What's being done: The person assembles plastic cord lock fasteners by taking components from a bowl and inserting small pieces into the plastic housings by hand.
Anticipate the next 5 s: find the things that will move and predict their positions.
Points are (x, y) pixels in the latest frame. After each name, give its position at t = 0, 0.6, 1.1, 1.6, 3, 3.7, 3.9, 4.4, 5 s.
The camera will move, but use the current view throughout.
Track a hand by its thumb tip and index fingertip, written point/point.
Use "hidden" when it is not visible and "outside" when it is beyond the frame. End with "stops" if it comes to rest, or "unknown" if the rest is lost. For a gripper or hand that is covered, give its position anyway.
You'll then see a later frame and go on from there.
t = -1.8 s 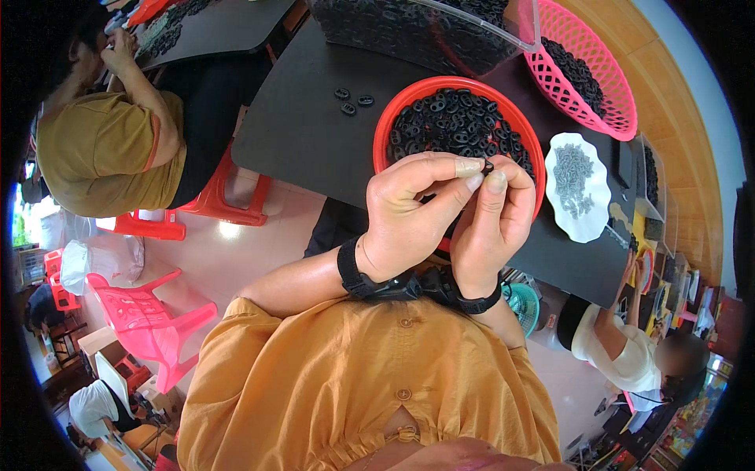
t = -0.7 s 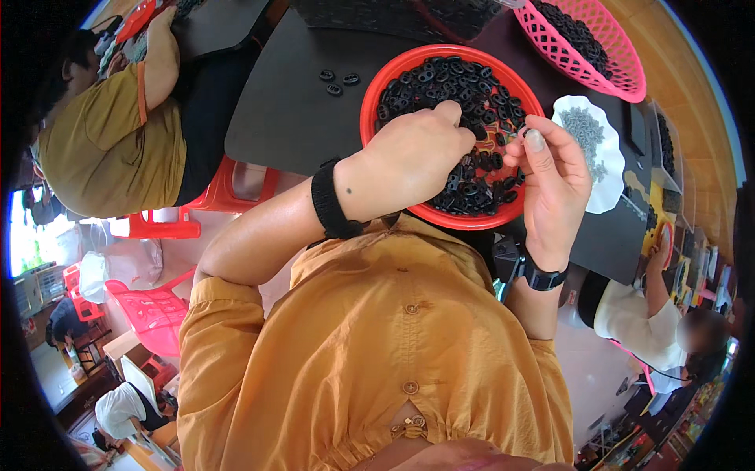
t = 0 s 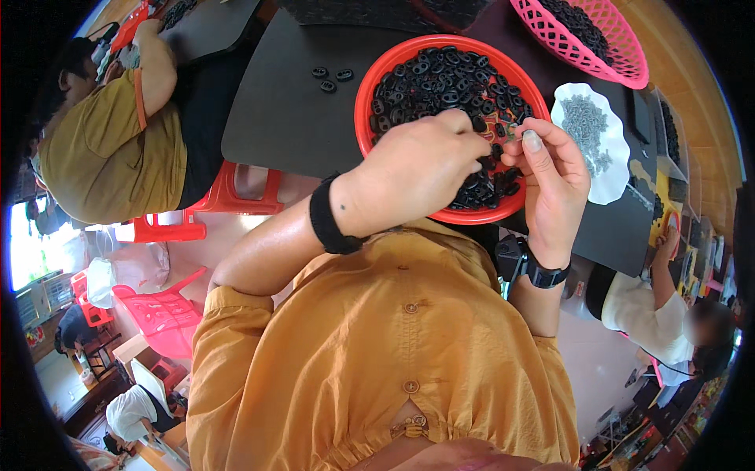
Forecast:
small black cord lock plunger: (520, 133) (504, 148) (481, 134) (480, 130) (466, 133) (457, 143) (454, 145) (449, 137) (454, 137)
black oval cord lock housing: (481, 160) (484, 145) (467, 144) (460, 151) (465, 158) (461, 157) (459, 161) (456, 151) (462, 152)
left hand: (468, 166)/(477, 153) (478, 150)/(488, 136) (463, 149)/(476, 125) (442, 146)/(453, 130) (452, 157)/(444, 144) (449, 163)/(444, 150) (448, 162)/(443, 151) (443, 147)/(434, 137) (449, 147)/(437, 136)
right hand: (534, 137)/(526, 121) (513, 153)/(509, 134) (489, 138)/(484, 119) (487, 136)/(482, 117) (480, 138)/(477, 121) (472, 148)/(468, 133) (467, 150)/(460, 138) (453, 169)/(455, 134) (458, 167)/(459, 131)

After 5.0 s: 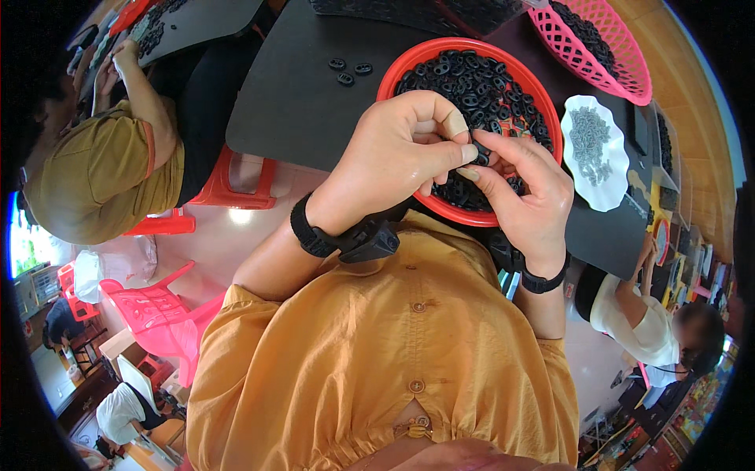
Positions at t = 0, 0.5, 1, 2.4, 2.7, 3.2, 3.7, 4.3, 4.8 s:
left hand: (470, 150)/(459, 139) (468, 153)/(462, 145) (470, 139)/(467, 129) (472, 124)/(474, 108) (468, 125)/(473, 111) (457, 158)/(469, 150) (453, 163)/(460, 150) (462, 122)/(466, 114) (462, 122)/(467, 113)
right hand: (475, 170)/(481, 135) (472, 169)/(478, 147) (605, 61)/(616, 36) (519, 145)/(513, 138) (519, 148)/(520, 144) (523, 144)/(520, 139) (513, 155)/(509, 150) (515, 157)/(519, 151) (524, 165)/(521, 152)

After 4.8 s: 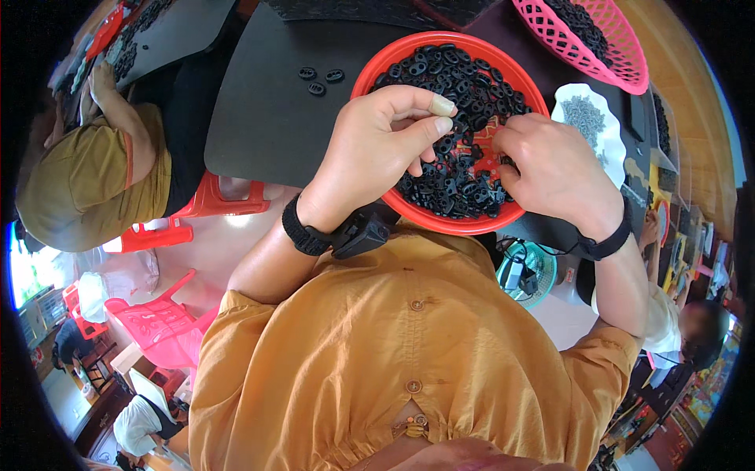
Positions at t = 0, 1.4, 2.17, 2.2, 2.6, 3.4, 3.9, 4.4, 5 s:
small black cord lock plunger: hidden (472, 123) (487, 119) (488, 119) (480, 110) (459, 105) (464, 111) stops
left hand: (444, 123)/(449, 113) (455, 121)/(456, 108) (462, 117)/(462, 100) (463, 118)/(464, 102) (456, 107)/(455, 87) (443, 104)/(452, 91) (449, 110)/(454, 93) (447, 112)/(452, 95) (447, 113)/(457, 98)
right hand: (514, 163)/(511, 149) (469, 133)/(457, 134) (488, 133)/(477, 130) (490, 133)/(477, 131) (483, 131)/(473, 121) (490, 152)/(487, 147) (486, 155)/(486, 148) (472, 131)/(463, 130) (475, 129)/(462, 128)

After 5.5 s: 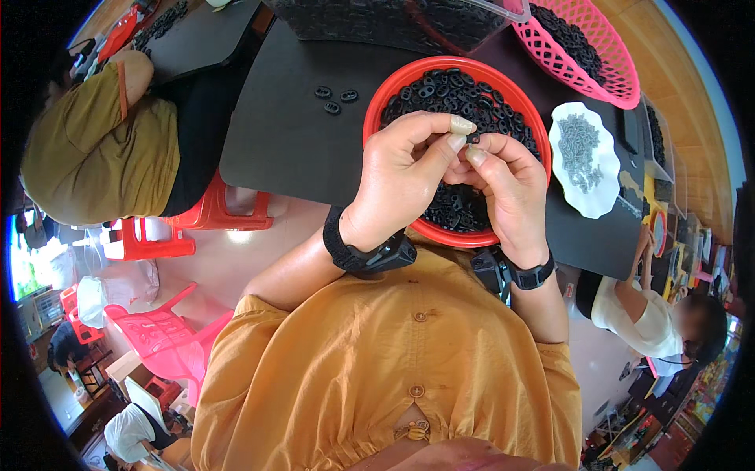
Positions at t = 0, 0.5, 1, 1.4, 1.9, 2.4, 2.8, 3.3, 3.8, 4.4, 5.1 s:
small black cord lock plunger: (473, 139) (471, 140) (496, 146) (504, 156) (500, 160) (496, 158) (497, 147) (501, 147) (484, 147) hidden hidden
black oval cord lock housing: hidden hidden hidden hidden hidden hidden (485, 176) (472, 158) hidden hidden hidden
left hand: (456, 139)/(465, 129) (457, 139)/(465, 121) (446, 161)/(454, 152) (445, 173)/(450, 161) (436, 167)/(434, 156) (458, 146)/(457, 139) (481, 170)/(486, 161) (468, 149)/(479, 143) (472, 147)/(473, 140) (466, 141)/(464, 137) (465, 136)/(466, 135)
right hand: (478, 151)/(469, 147) (491, 155)/(479, 148) (508, 150)/(502, 140) (515, 158)/(507, 149) (512, 161)/(506, 151) (509, 163)/(500, 151) (518, 152)/(504, 140) (516, 151)/(506, 139) (501, 153)/(494, 140) (493, 170)/(490, 167) (486, 173)/(483, 168)

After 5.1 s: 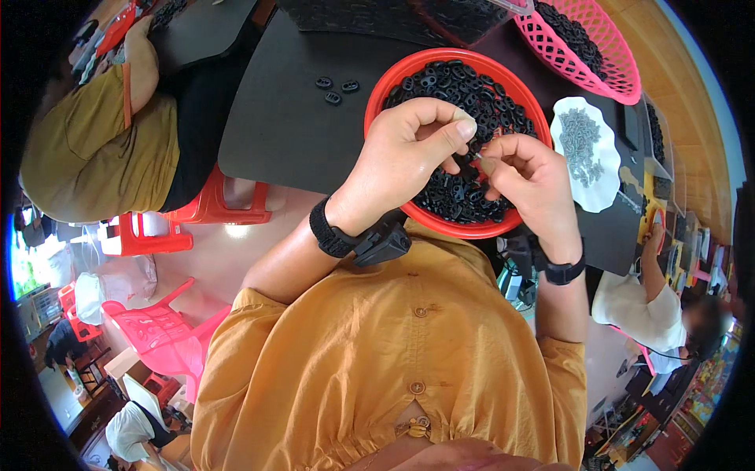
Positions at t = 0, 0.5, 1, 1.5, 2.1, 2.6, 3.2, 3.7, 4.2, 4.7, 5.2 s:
small black cord lock plunger: hidden (484, 130) (487, 135) (478, 137) (483, 142) (525, 145) (522, 142) (510, 138) (500, 140) (489, 145) (474, 150)
tiny metal spring: (478, 158) (481, 141) (480, 144) (474, 147) hidden hidden hidden hidden hidden hidden hidden
black oval cord lock housing: hidden hidden hidden hidden hidden hidden (496, 152) (461, 145) (473, 153) (475, 163) (474, 168)
left hand: (468, 127)/(468, 127) (470, 125)/(478, 132) (474, 131)/(481, 134) (466, 130)/(472, 135) (471, 137)/(465, 139) (453, 164)/(461, 154) (489, 154)/(495, 156) (463, 126)/(483, 120) (459, 156)/(465, 117) (462, 164)/(471, 120) (461, 165)/(469, 124)
right hand: (488, 165)/(485, 160) (491, 149)/(482, 148) (490, 150)/(481, 148) (489, 155)/(477, 151) (496, 146)/(489, 142) (540, 148)/(530, 134) (539, 150)/(525, 126) (525, 142)/(513, 123) (515, 147)/(505, 127) (500, 151)/(492, 135) (489, 155)/(483, 144)

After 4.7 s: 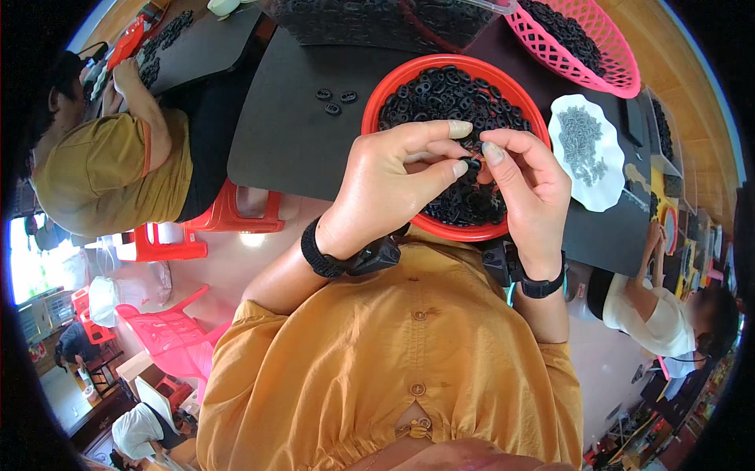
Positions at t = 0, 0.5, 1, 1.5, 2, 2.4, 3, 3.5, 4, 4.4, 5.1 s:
small black cord lock plunger: (481, 147) (468, 153) (464, 148) (469, 149) hidden hidden hidden hidden hidden hidden hidden
black oval cord lock housing: (470, 166) (469, 171) (470, 162) (474, 162) (471, 165) (597, 54) hidden hidden hidden hidden hidden
left hand: (456, 168)/(463, 123) (456, 168)/(462, 128) (457, 159)/(458, 125) (461, 156)/(459, 127) (462, 155)/(461, 131) (450, 133)/(454, 114) (448, 137)/(452, 118) (447, 135)/(451, 119) stops
right hand: (492, 152)/(485, 137) (483, 157)/(476, 147) (468, 177)/(472, 146) (470, 176)/(477, 148) (467, 174)/(473, 152) (593, 62)/(597, 41) (529, 141)/(527, 142) (524, 142)/(524, 140) (525, 167)/(525, 166) (521, 167)/(522, 162) (505, 175)/(504, 161)

